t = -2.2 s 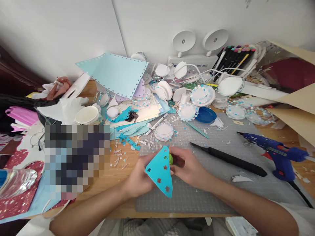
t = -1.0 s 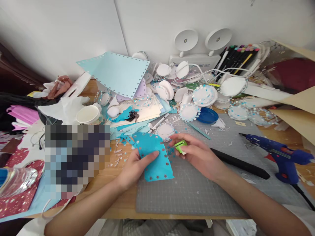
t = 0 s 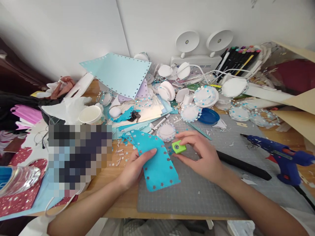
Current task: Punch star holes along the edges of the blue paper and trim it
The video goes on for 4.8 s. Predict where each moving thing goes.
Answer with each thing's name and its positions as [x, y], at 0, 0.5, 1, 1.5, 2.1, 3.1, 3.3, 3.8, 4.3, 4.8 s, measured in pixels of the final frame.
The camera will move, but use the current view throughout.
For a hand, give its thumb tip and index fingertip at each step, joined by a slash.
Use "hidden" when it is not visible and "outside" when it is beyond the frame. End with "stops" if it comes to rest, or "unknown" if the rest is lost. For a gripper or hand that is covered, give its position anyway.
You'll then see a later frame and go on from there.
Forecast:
blue paper with star holes: [157, 161] [154, 161] [151, 159] [149, 155] stops
green star punch: [179, 147] [171, 158] [167, 157] [162, 152] stops
teal tweezers: [200, 130] [200, 130] [195, 130] [191, 132] [200, 130] [212, 116] [217, 118] [232, 125] [229, 127] [225, 125]
round white paper ornament with blue stars: [190, 113] [190, 113] [190, 113] [180, 122] [190, 117] [199, 110] [200, 117] [202, 135] [191, 127] [196, 134]
left hand: [157, 149]/[158, 146] [166, 163]/[168, 153] [162, 164]/[165, 148] [157, 160]/[159, 142] stops
right hand: [176, 153]/[180, 148] [175, 164]/[175, 153] [200, 132]/[200, 132] [193, 135]/[189, 129] [198, 130]/[197, 127] [212, 121]/[213, 117] unknown

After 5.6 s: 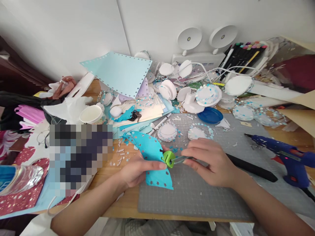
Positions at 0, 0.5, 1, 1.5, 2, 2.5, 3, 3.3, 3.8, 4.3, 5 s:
blue paper with star holes: [154, 158] [154, 159] [146, 153] [151, 158] [163, 159] [156, 165] [154, 187] [170, 201] [170, 192] [168, 189] [166, 191]
green star punch: [169, 159] [169, 160] [161, 152] [166, 158] [179, 151] [192, 126] stops
teal tweezers: [182, 159] [181, 160] [185, 146] [197, 129] hidden hidden hidden hidden hidden hidden hidden
round white paper ornament with blue stars: [198, 134] [198, 134] [198, 134] [202, 125] [204, 128] stops
left hand: [166, 166]/[167, 148] [167, 168]/[168, 152] [157, 159]/[160, 143] [160, 163]/[164, 146] [164, 155]/[166, 151] [160, 163]/[157, 151] [162, 190]/[156, 171] [173, 206]/[162, 186] [159, 186]/[166, 169] [158, 177]/[160, 178] [156, 189]/[161, 176]
right hand: [185, 159]/[183, 159] [183, 159]/[184, 162] [184, 147]/[184, 149] [200, 131]/[197, 123] [183, 154]/[180, 144] [198, 130]/[193, 120] [192, 201]/[183, 191] [188, 198]/[184, 184] [183, 182]/[178, 185] [177, 180]/[171, 177] [181, 190]/[169, 181]

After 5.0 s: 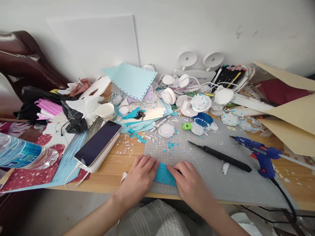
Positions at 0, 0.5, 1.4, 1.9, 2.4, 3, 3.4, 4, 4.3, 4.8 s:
black utility knife: [222, 156] [222, 156] [222, 156] [217, 154] [201, 183] [201, 175] [205, 174] [202, 170] [197, 171] [192, 166]
left hand: [155, 172]/[160, 163] [159, 185]/[163, 166] [167, 188]/[172, 168] [169, 194]/[172, 171] [167, 182]/[173, 168] [167, 182]/[173, 167] [167, 184]/[174, 168] [167, 185]/[174, 169] [167, 182]/[171, 165] [167, 182]/[171, 165]
right hand: [175, 174]/[166, 168] [182, 185]/[171, 170] [188, 189]/[179, 174] [218, 159]/[215, 149] [218, 190]/[197, 179] [212, 182]/[193, 171] [213, 180]/[195, 170] [207, 174]/[191, 165] [201, 173]/[184, 167] [197, 170]/[180, 164]

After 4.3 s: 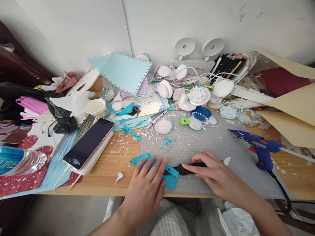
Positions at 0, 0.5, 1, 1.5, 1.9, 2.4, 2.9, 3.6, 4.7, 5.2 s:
blue paper with star holes: [157, 170] [159, 170] [159, 169] [160, 169] [162, 174] [160, 173] [160, 172] [159, 171] [172, 154] [174, 159]
black utility knife: [195, 168] [190, 163] [187, 160] [183, 156] [187, 163] [176, 153] [185, 150] [216, 141] [229, 149] [229, 149]
left hand: [164, 181]/[169, 163] [165, 181]/[168, 163] [161, 182]/[164, 160] [161, 182]/[162, 159] [156, 184]/[161, 162] [154, 184]/[160, 162] [152, 182]/[158, 163] [148, 163]/[152, 164] [167, 150]/[166, 146] [166, 151]/[162, 152]
right hand: [199, 169]/[182, 164] [195, 167]/[177, 161] [191, 163]/[174, 157] [188, 157]/[172, 155] [196, 166]/[175, 161] [183, 156]/[164, 152] [197, 156]/[177, 147] [215, 155]/[209, 145] [178, 144]/[175, 147] [184, 130]/[182, 123]

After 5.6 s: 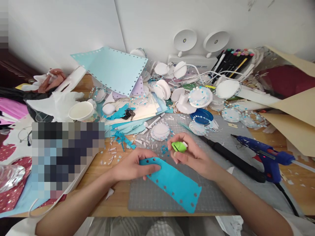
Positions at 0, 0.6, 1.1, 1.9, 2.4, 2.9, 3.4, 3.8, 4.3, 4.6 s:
blue paper with star holes: [173, 182] [172, 182] [166, 168] [161, 165] [162, 166] [163, 168] [162, 170] [164, 163] [163, 168] [165, 166]
green star punch: [179, 146] [171, 148] [172, 153] [167, 158] [167, 158] [169, 159] [165, 163] [169, 151] [168, 152] [170, 149]
left hand: [162, 169]/[156, 174] [161, 167]/[154, 173] [159, 161]/[159, 167] [159, 160]/[162, 161] [157, 158]/[159, 157] [159, 160]/[160, 157] [168, 179]/[168, 153] [163, 164]/[163, 147] [154, 152]/[155, 153] [153, 153]/[154, 154]
right hand: [177, 152]/[175, 146] [173, 156]/[168, 142] [171, 166]/[167, 150] [162, 169]/[159, 154] [163, 170]/[159, 152] [162, 168]/[163, 160] [162, 168]/[161, 164] [163, 161]/[163, 152] [164, 160]/[164, 150] [167, 157]/[166, 147]

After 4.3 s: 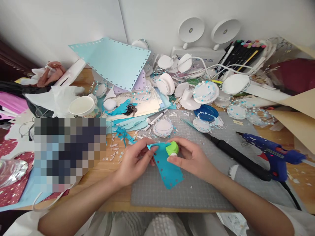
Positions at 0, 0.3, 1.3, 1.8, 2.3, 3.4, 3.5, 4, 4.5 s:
blue paper with star holes: [166, 165] [168, 163] [156, 171] [153, 173] [154, 168] [157, 170] [158, 173] stops
green star punch: [172, 149] [174, 146] [173, 160] [169, 164] [168, 159] [168, 157] [165, 162] stops
left hand: [157, 149]/[157, 150] [156, 150]/[156, 151] [163, 168]/[166, 161] [166, 174]/[167, 163] [161, 166]/[164, 154] [155, 150]/[154, 152] [157, 152]/[156, 154] [158, 153]/[157, 155] [161, 157]/[159, 157]
right hand: [167, 157]/[167, 146] [171, 154]/[169, 144] [172, 165]/[174, 165] [170, 170]/[168, 169] [174, 167]/[167, 163] [168, 166]/[164, 156] [167, 170]/[163, 159] [165, 174]/[162, 159] [164, 175]/[162, 162]

